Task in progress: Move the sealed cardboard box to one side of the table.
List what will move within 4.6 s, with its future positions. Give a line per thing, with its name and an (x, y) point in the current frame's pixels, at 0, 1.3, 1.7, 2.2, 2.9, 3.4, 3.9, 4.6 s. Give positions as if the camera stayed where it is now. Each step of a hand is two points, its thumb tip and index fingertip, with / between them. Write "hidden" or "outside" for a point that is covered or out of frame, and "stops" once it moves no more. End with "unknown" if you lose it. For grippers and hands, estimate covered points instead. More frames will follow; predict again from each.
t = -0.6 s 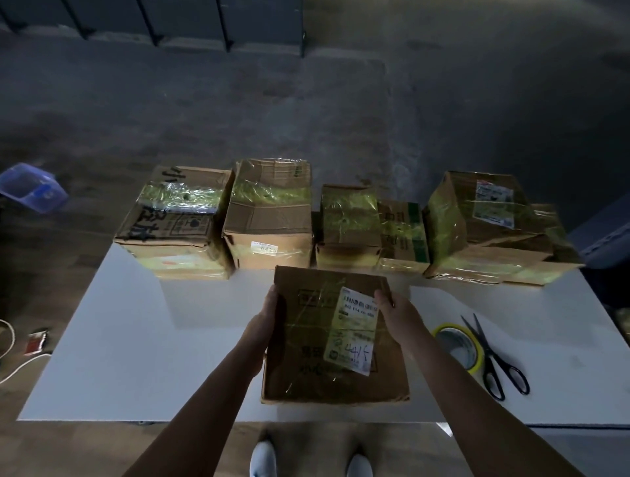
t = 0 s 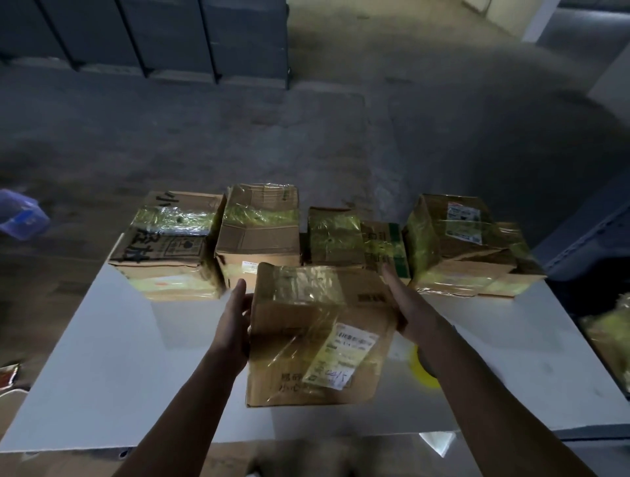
taped cardboard box with white shipping label: (319, 334) (310, 354) (287, 353) (265, 360) (134, 375) (51, 349) (44, 308) (53, 259)
left hand: (242, 277)/(269, 292) (280, 374)/(251, 331) (248, 362)/(226, 366) (227, 387)/(225, 411) (68, 390)/(56, 402) (24, 357)/(3, 344) (28, 356)/(40, 306) (45, 305)/(57, 270)
right hand: (376, 264)/(362, 286) (339, 343)/(362, 322) (325, 341)/(342, 342) (306, 357)/(309, 284) (187, 370)/(194, 319) (72, 368)/(108, 307) (70, 328)/(105, 292) (82, 279)/(87, 274)

